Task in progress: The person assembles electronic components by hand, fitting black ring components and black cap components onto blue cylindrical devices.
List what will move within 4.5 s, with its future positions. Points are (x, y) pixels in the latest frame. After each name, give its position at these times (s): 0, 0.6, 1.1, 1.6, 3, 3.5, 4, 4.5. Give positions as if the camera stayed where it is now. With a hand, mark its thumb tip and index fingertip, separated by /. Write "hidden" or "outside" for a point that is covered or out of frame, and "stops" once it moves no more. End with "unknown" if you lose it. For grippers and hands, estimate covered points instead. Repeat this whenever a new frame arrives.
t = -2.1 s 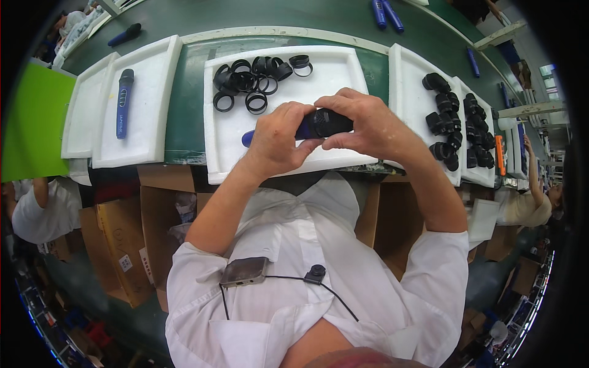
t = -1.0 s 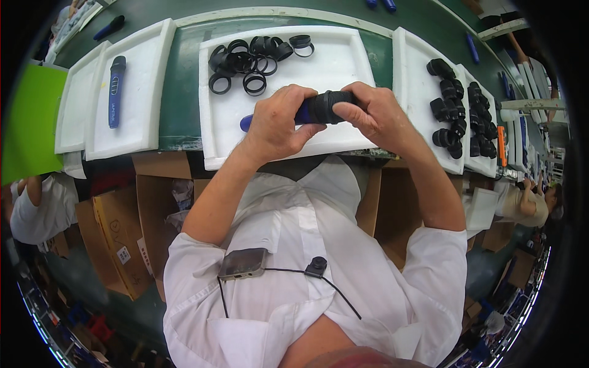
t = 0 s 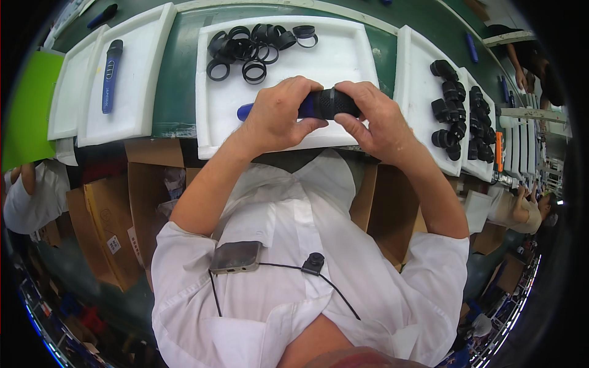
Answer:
blue microphone with black cap: (299, 107) (299, 106) (310, 101) (313, 112) (211, 66) (232, 83) (121, 78) (120, 81)
left hand: (321, 124)/(318, 93) (322, 122)/(324, 90) (307, 109)/(306, 94) (306, 141)/(304, 117) (229, 82)/(219, 65) (243, 86)/(239, 82) (132, 76)/(114, 84) (229, 102)/(225, 85)
right hand: (342, 108)/(345, 93) (332, 101)/(339, 99) (345, 101)/(344, 100) (337, 138)/(351, 92) (274, 74)/(258, 33) (262, 105)/(268, 90) (380, 86)/(383, 83) (442, 63)/(442, 58)

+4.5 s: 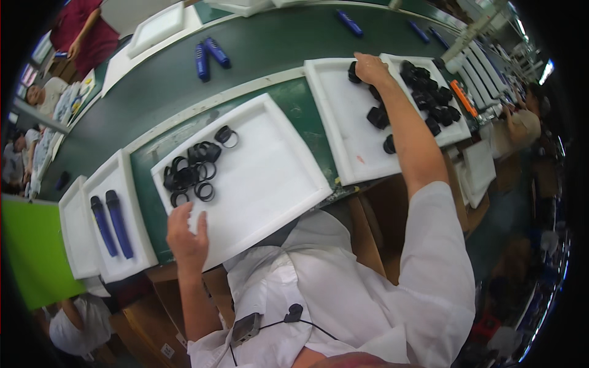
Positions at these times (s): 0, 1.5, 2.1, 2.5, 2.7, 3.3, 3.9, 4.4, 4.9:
blue microphone body: (217, 52) (155, 81) (103, 155) (104, 149) (119, 135) (116, 164) (112, 218) (119, 222) (187, 208)
blue microphone body: (202, 61) (143, 99) (100, 186) (127, 149) (141, 137) (141, 180) (128, 222) (109, 222) (109, 222)
blue microphone body: (350, 23) (350, 23) (332, 23) (239, 11) (134, 68) (98, 146) (111, 204) (115, 208) (115, 208)
left hand: (202, 213)/(192, 203) (145, 94)/(166, 84) (102, 183)/(97, 168) (123, 151)/(110, 151) (134, 141)/(120, 139) (121, 150)/(114, 158) (116, 205)/(107, 203) (118, 197)/(129, 175) (206, 210)/(189, 184)
right hand: (361, 65)/(359, 59) (168, 110)/(174, 95) (339, 30)/(348, 29) (259, 13)/(264, 20) (156, 67)/(165, 73) (117, 137)/(124, 147) (119, 212)/(137, 218) (190, 134)/(193, 127) (217, 188)/(221, 183)

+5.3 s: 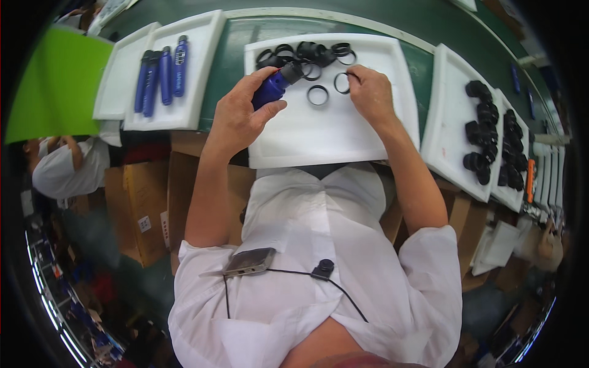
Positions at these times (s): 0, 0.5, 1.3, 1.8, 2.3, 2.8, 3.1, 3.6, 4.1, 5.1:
blue microphone body: (267, 92) (299, 111) (297, 108) (316, 104) (316, 113) (328, 113) (326, 110) (331, 119) (329, 108) (340, 105)
black plastic ring: (343, 83) (338, 103) (319, 98) (342, 100) hidden hidden hidden hidden hidden hidden
black microphone cap: hidden hidden (477, 113) (403, 80) (368, 111) (372, 112) (381, 106) (382, 118) (384, 112) (382, 101)
left hand: (285, 105)/(273, 72) (323, 123)/(325, 89) (308, 120)/(307, 90) (345, 122)/(344, 85) (351, 134)/(351, 96) (343, 138)/(344, 102) (359, 135)/(361, 93) (357, 140)/(358, 105) (356, 124)/(352, 106) (359, 130)/(353, 109)
right hand: (353, 78)/(351, 74) (347, 96)/(339, 89) (469, 104)/(474, 102) (414, 91)/(406, 65) (369, 112)/(367, 102) (370, 120)/(370, 106) (382, 101)/(381, 97) (381, 106)/(379, 113) (386, 92)/(388, 102) (370, 94)/(374, 85)

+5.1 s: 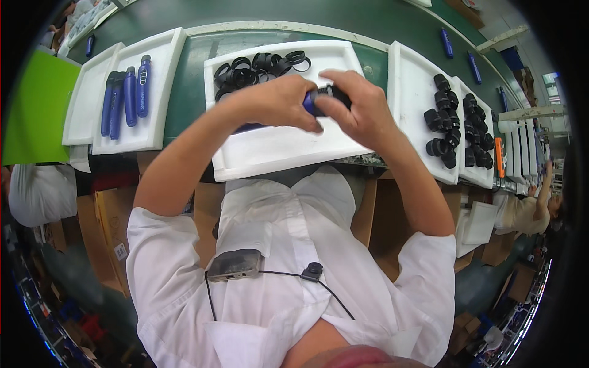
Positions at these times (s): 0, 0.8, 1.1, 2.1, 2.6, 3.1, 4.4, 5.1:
blue microphone body: (294, 109) (276, 96) (155, 82) (298, 50) hidden hidden hidden hidden
blue microphone body: (130, 97) (130, 97) (130, 97) (130, 97) (146, 72) (261, 60) (317, 96) (295, 121)
black microphone cap: (335, 99) (322, 93) (164, 56) (343, 54) hidden hidden hidden hidden
black plastic ring: (276, 102) (276, 102) (276, 102) (276, 102) (276, 102) (297, 94) (324, 97) hidden
black microphone cap: hidden hidden hidden hidden hidden hidden (367, 80) (331, 112)
left hand: (316, 131)/(309, 112) (291, 109)/(286, 92) (170, 64)/(154, 76) (293, 63)/(293, 42) (149, 83)/(134, 85) (267, 87)/(256, 61) (329, 117)/(317, 92) (323, 138)/(307, 114)
right hand: (322, 93)/(327, 85) (318, 110)/(316, 81) (335, 116)/(335, 97) (338, 66)/(332, 46) outside (296, 108)/(295, 89) (373, 95)/(377, 58) (337, 129)/(345, 103)

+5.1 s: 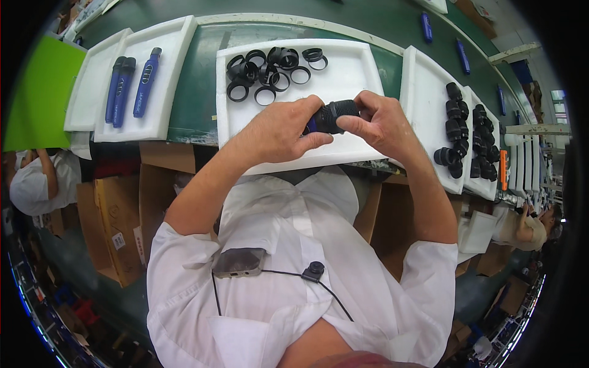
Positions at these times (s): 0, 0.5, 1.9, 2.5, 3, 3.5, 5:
blue microphone body: (302, 124) (297, 121) (307, 129) (318, 129) (312, 125) (308, 112) (302, 113)
black microphone cap: (341, 116) (340, 112) (349, 120) (350, 128) (342, 130) (351, 119) (336, 107)
left hand: (329, 143)/(315, 117) (324, 142)/(314, 111) (334, 157)/(325, 123) (317, 141)/(320, 120) (299, 142)/(301, 123) (304, 117)/(309, 104) (303, 131)/(300, 113)
right hand: (345, 134)/(355, 109) (346, 130)/(347, 100) (357, 120)/(354, 114) (336, 130)/(344, 114) (337, 142)/(344, 128) (340, 136)/(345, 121) (331, 118)/(335, 102)

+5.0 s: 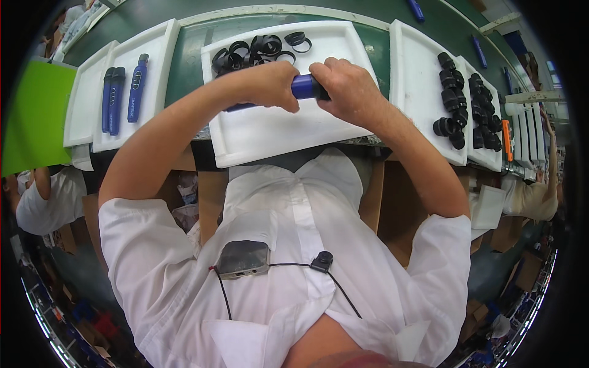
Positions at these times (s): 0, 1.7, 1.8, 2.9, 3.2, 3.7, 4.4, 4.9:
blue microphone body: (283, 92) outside outside stops
blue microphone body: outside outside outside (162, 41) (144, 68) (146, 68) stops
blue microphone body: (416, 9) (416, 9) (416, 9) (138, 22) (132, 55) (143, 65) (159, 78) (159, 78)
blue microphone body: (480, 52) (480, 52) (480, 52) (480, 52) (480, 52) (480, 52) (435, 6) (154, 63)
black microphone cap: (324, 86) outside outside stops
left hand: (292, 113)/(288, 97) (235, 52)/(230, 36) (230, 57)/(225, 42) (130, 64)/(141, 67) (120, 93)/(120, 87) (139, 85)/(128, 80) (121, 110)/(113, 114) (125, 104)/(120, 110)
right hand: (320, 97)/(321, 81) outside outside (146, 43)/(151, 53) (129, 77)/(141, 77) (385, 37)/(374, 33) (442, 7)/(437, 9) (150, 59)/(159, 71)

